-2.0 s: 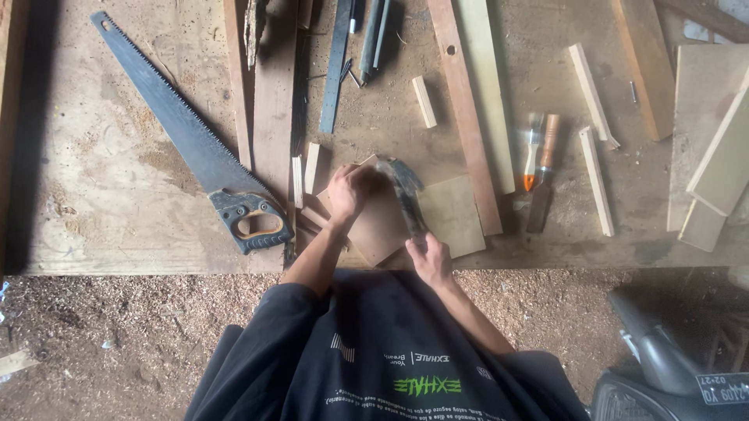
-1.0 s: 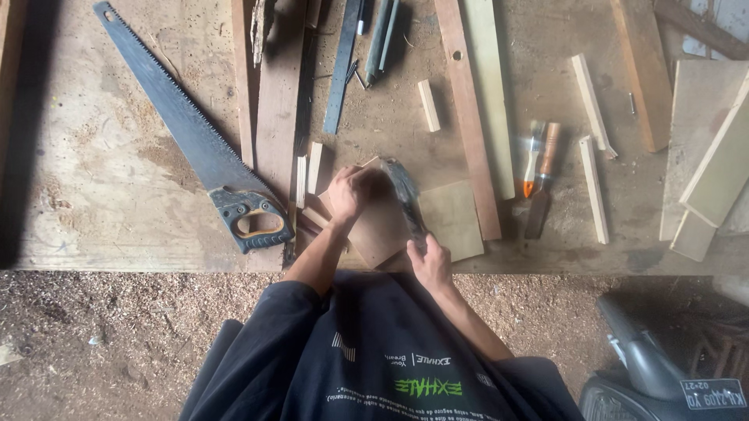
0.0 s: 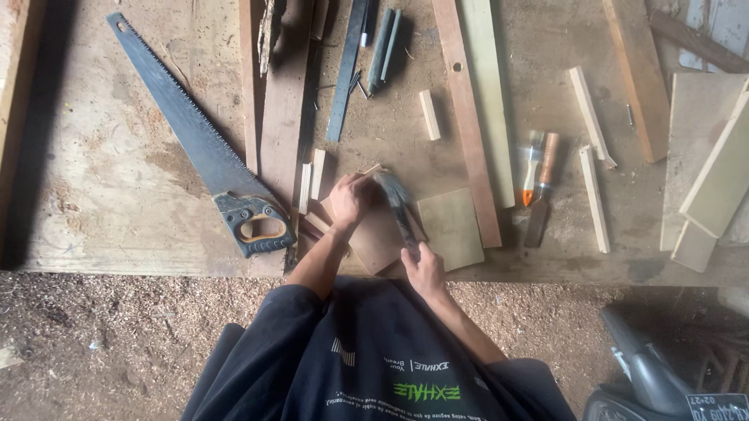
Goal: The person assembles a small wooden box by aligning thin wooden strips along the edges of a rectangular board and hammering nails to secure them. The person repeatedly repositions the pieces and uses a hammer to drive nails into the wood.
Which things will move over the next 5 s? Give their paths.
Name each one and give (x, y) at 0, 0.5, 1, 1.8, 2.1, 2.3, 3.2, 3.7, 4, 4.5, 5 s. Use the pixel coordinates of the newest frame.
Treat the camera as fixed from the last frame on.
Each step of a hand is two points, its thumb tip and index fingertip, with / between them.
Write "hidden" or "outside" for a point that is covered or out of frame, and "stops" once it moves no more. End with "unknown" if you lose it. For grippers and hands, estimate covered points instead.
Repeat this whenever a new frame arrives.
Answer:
claw hammer: (400, 210) (411, 205) (433, 206) (455, 200) (450, 213) (440, 212) (427, 201) (426, 203) (391, 199) (398, 203) (480, 196)
reddish-brown rectangular board: (372, 223) (372, 220) (371, 221) (354, 154) (349, 133) (352, 150) (364, 168) (351, 164) (350, 165) (354, 165) (379, 178)
left hand: (369, 183)/(374, 175) (369, 181)/(373, 177) (367, 187)/(369, 173) (346, 178)/(350, 177) (323, 165)/(315, 156) (311, 156)/(301, 150) (333, 177)/(324, 181) (307, 167)/(302, 172) (312, 170)/(306, 175) (318, 172)/(312, 178) (383, 205)/(374, 195)
right hand: (403, 248)/(412, 248) (410, 242)/(417, 239) (421, 247)/(427, 246) (438, 244)/(445, 243) (440, 254)/(446, 249) (437, 250)/(442, 246) (436, 236)/(450, 225) (421, 254)/(420, 248) (400, 256)/(400, 252) (404, 255)/(405, 249) (462, 241)/(464, 244)

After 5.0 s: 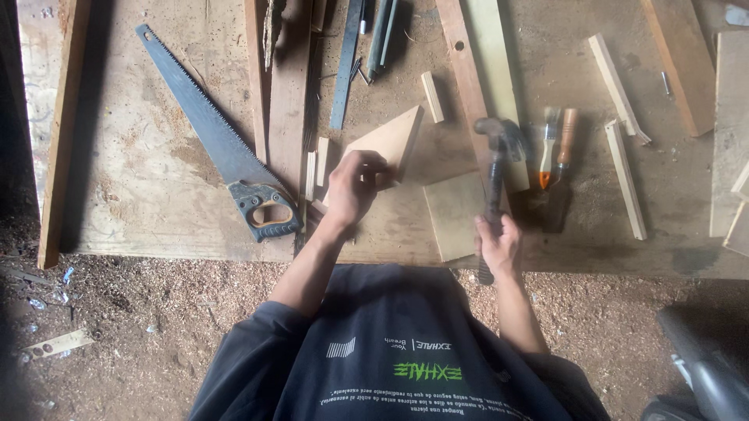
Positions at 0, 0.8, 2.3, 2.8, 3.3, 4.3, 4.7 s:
claw hammer: (495, 173) (482, 206) (463, 205) (445, 219) (464, 219) stops
reddish-brown rectangular board: (384, 147) (373, 152) (411, 226) stops
left hand: (389, 175)/(379, 164) (421, 173)/(426, 164) (424, 187)/(424, 179) (418, 191)/(423, 183) (422, 190)/(424, 184) (440, 212)/(414, 186) (440, 211)/(416, 189)
right hand: (477, 220)/(479, 223) (473, 242)/(476, 241) (465, 251)/(471, 249) (459, 260)/(468, 260) (465, 259)/(471, 256) (461, 259)/(470, 259) (463, 258)/(475, 264)

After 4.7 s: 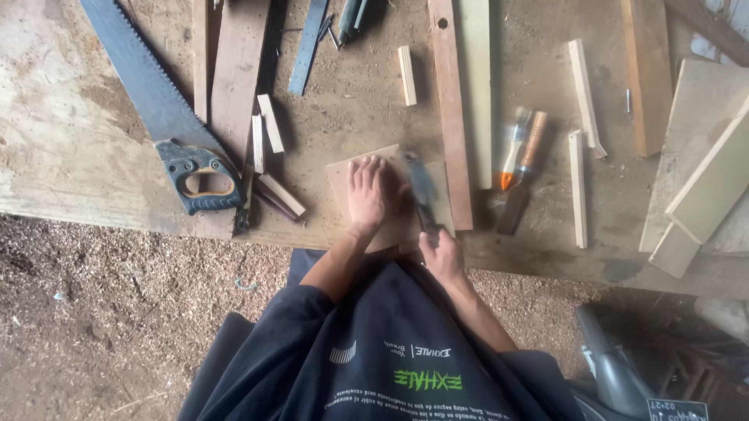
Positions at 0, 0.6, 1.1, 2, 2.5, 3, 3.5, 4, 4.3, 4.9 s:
claw hammer: (421, 196) (433, 190) (412, 193) (421, 188) (416, 191) (428, 184) (466, 190) (507, 177) (493, 169) (454, 167)
reddish-brown rectangular board: (376, 200) (376, 199) (377, 197) (374, 194) (376, 198) (378, 197) (379, 205) (371, 180) (371, 163) (343, 118)
left hand: (404, 187)/(381, 161) (403, 182)/(380, 161) (399, 184)/(382, 160) (400, 177)/(378, 157) (400, 176)/(380, 157) (401, 177)/(380, 157) (390, 178)/(393, 160) (371, 214)/(380, 201) (375, 215)/(384, 208) (330, 178)/(341, 163)
right hand: (423, 235)/(433, 241) (426, 231)/(432, 231) (418, 235)/(431, 239) (421, 232)/(429, 232) (422, 226)/(434, 234) (427, 225)/(436, 224) (451, 230)/(458, 231) (479, 216)/(482, 220) (467, 215)/(472, 222) (443, 209)/(451, 210)

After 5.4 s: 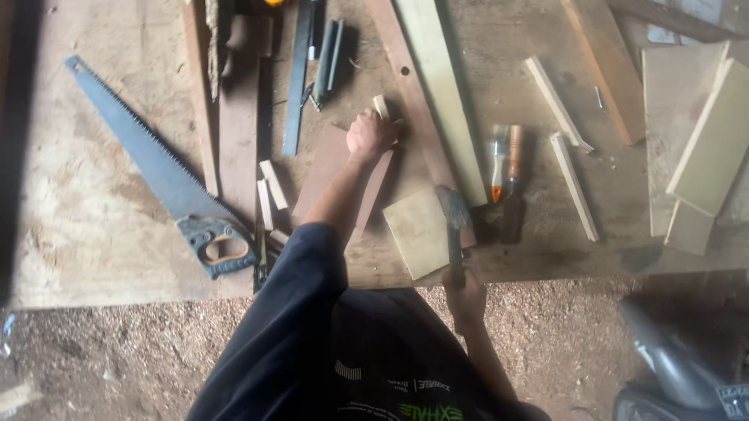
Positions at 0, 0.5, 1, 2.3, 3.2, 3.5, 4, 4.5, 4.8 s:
claw hammer: (454, 232) (450, 246) (433, 247) (382, 252) (380, 244) (378, 248) (389, 246) (384, 244) (392, 237)
short pale wooden block: (382, 111) (346, 207) (346, 255) (335, 250) (333, 250) (328, 251) (327, 248) stops
left hand: (398, 127)/(372, 122) (357, 213)/(355, 196) (351, 237)/(349, 228) (353, 228)/(345, 219) (353, 228)/(346, 222) (352, 226)/(346, 221) stops
right hand: (444, 273)/(450, 279) (443, 284)/(451, 286) (430, 285)/(437, 281) (404, 293)/(417, 292) (407, 289)/(420, 290) (405, 288)/(419, 288) (404, 291)/(417, 291) (408, 281)/(421, 287) (404, 282)/(415, 282)

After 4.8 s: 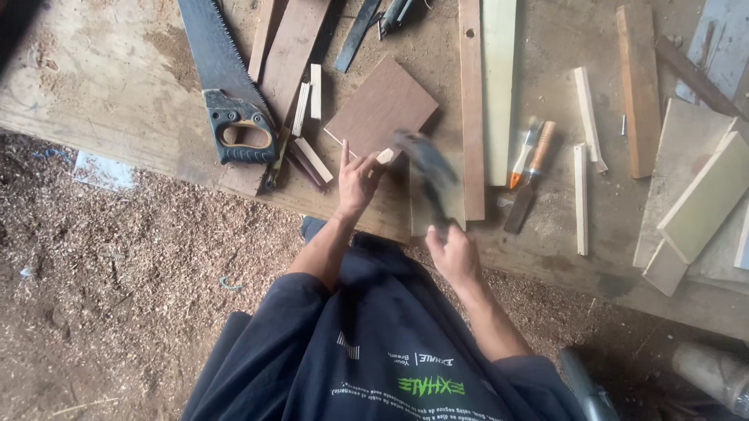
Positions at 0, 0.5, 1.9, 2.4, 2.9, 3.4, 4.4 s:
claw hammer: (431, 182) (428, 180) (450, 176) (472, 187) (496, 178) (480, 161) (458, 136)
reddish-brown rectangular board: (382, 113) (382, 113) (386, 116) (398, 105) (424, 129) (417, 148) (406, 160)
short pale wooden block: (385, 157) (385, 156) (383, 160) (419, 113) (439, 62) hidden hidden
left hand: (383, 167)/(380, 156) (382, 166)/(380, 154) (361, 166)/(371, 144) (379, 142)/(397, 126) (415, 110)/(419, 94) (396, 93)/(392, 87) (401, 106)/(404, 101)
right hand: (430, 227)/(438, 232) (436, 228)/(447, 240) (448, 228)/(454, 233) (460, 237)/(468, 246) (481, 230)/(482, 237) (468, 209)/(473, 215) (465, 178)/(472, 185)

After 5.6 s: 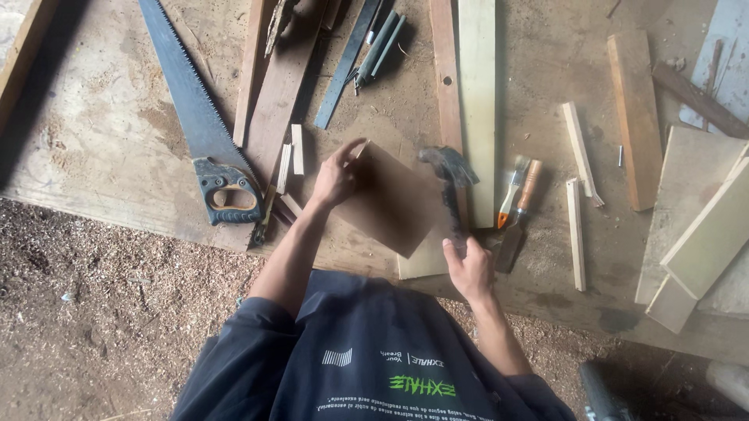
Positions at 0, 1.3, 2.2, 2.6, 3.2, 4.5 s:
claw hammer: (451, 192) (358, 236) (332, 285) (378, 250) (414, 233) (392, 230)
reddish-brown rectangular board: (386, 199) (325, 279) (322, 283) (341, 302) (351, 251) (351, 250)
left hand: (347, 168)/(361, 140) (290, 308)/(279, 294) (294, 303)/(284, 296) (294, 296)/(288, 285) (314, 244)/(302, 234) (336, 244)/(318, 221)
right hand: (445, 240)/(456, 247) (382, 277)/(394, 273) (361, 314)/(370, 304) (400, 301)/(411, 295) (433, 279)/(443, 282) (396, 269)/(394, 269)

